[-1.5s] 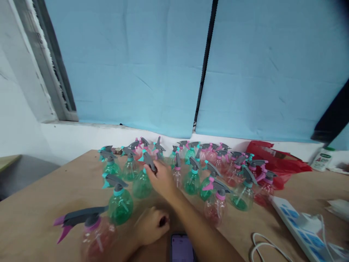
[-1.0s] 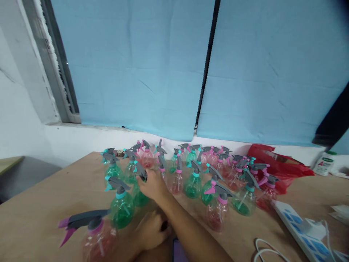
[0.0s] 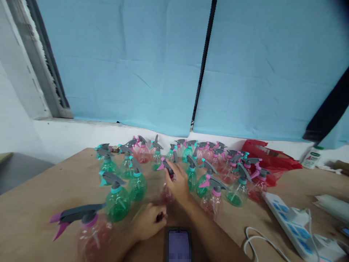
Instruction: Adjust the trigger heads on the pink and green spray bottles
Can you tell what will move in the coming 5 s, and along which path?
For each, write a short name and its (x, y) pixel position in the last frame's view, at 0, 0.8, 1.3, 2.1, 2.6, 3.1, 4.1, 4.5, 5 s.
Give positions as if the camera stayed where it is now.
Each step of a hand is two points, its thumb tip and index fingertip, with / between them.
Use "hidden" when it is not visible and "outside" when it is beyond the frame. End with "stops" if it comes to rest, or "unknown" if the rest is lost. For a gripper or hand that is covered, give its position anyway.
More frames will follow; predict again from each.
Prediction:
pink spray bottle with pink trigger: (168, 186) (173, 193) (173, 193) (173, 191) (167, 190) (159, 182) (157, 177) stops
pink spray bottle with pink trigger: (176, 160) (176, 160) (176, 160) (176, 160) (176, 160) (176, 160) (176, 177) (175, 181) (176, 190)
left hand: (162, 219)/(161, 223) (161, 217)/(162, 221) (162, 217)/(162, 221) (162, 216)/(162, 221) (161, 218)/(161, 221) (163, 210)/(163, 214) (158, 206)/(162, 194) (157, 207)/(161, 197) (157, 204)/(159, 212)
right hand: (168, 170)/(164, 161) (169, 183)/(164, 184) (170, 184)/(163, 183) (170, 182)/(163, 178) (163, 184)/(163, 173) (156, 181)/(161, 168) (176, 167)/(171, 165) (171, 170)/(178, 161) (170, 181)/(163, 178)

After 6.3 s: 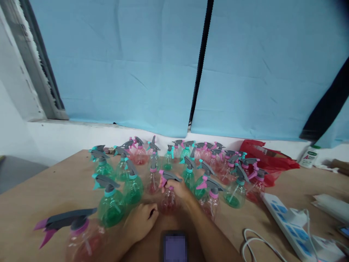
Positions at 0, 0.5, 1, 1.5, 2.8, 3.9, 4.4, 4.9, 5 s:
pink spray bottle with pink trigger: (170, 195) (170, 193) (172, 189) (173, 183) (175, 164) stops
green spray bottle with teal trigger: (188, 177) (188, 177) (188, 177) (188, 177) (187, 174) (166, 191) (165, 192) (174, 195) (176, 196)
right hand: (168, 184)/(161, 184) (166, 182)/(159, 179) (169, 177)/(165, 177) (172, 175)/(172, 164) (180, 167)/(179, 167) (161, 175)/(157, 166) (161, 182)/(159, 180) (169, 185)/(160, 183) (172, 184)/(163, 182)

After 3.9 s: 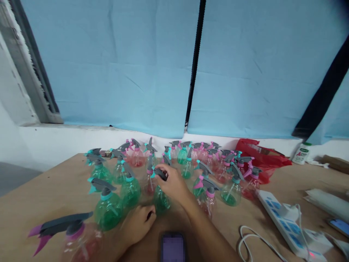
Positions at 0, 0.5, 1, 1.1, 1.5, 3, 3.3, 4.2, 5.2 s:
green spray bottle with teal trigger: (162, 193) (162, 193) (170, 196) (172, 197) (172, 197) (170, 194) (173, 187) (181, 181) (184, 178)
right hand: (157, 176)/(154, 168) (158, 184)/(156, 182) (166, 187)/(157, 184) (168, 186)/(160, 184) (170, 184)/(163, 181) (166, 183)/(161, 181) (170, 165)/(171, 168) (183, 167)/(180, 163) (204, 185)/(200, 186)

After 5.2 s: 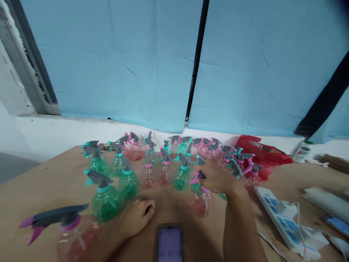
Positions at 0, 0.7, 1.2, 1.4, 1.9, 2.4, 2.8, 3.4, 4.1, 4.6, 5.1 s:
pink spray bottle with pink trigger: (202, 197) (164, 190) (166, 189) (167, 191) (166, 189) (166, 189) (165, 189) (166, 188) (191, 192) (195, 192) (195, 192)
right hand: (202, 180)/(198, 181) (160, 176)/(156, 166) (160, 183)/(156, 179) (163, 182)/(158, 180) (163, 180)/(158, 181) (162, 179)/(156, 176) (161, 179)/(154, 175) (161, 173)/(156, 169) (196, 177)/(197, 181) (198, 168)/(192, 166) (200, 158)/(201, 165)

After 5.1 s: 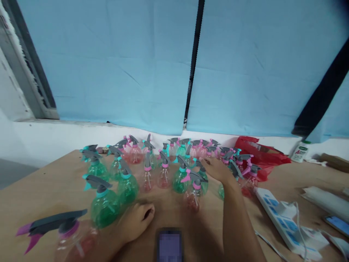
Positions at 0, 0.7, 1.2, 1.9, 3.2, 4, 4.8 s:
green spray bottle with teal trigger: (201, 179) (172, 158) (161, 193) (164, 194) (164, 197) (165, 198) (211, 150)
left hand: (153, 211)/(151, 220) (152, 211)/(152, 220) (152, 213)/(152, 221) (152, 213)/(152, 220) (151, 214)/(151, 221) (151, 213)/(151, 221) (155, 216)/(157, 207)
right hand: (199, 160)/(200, 167) (188, 151)/(187, 145) (151, 178)/(150, 174) (160, 186)/(155, 183) (162, 188)/(156, 185) (160, 187)/(156, 186) (227, 146)/(237, 141)

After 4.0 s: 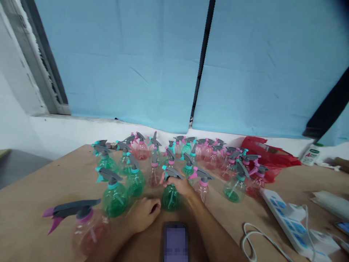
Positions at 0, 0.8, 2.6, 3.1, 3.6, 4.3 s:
green spray bottle with teal trigger: (172, 192) (220, 147) (205, 169) stops
pink spray bottle with pink trigger: (89, 227) (89, 227) (89, 227) (86, 228) (164, 187) (173, 195)
left hand: (157, 207)/(158, 214) (161, 209)/(163, 201) (161, 190)/(162, 181) unknown
right hand: (167, 182)/(164, 180) (238, 143)/(248, 139) (110, 197)/(112, 181) (80, 211)/(82, 204) (167, 163)/(167, 165) (168, 185)/(163, 179)

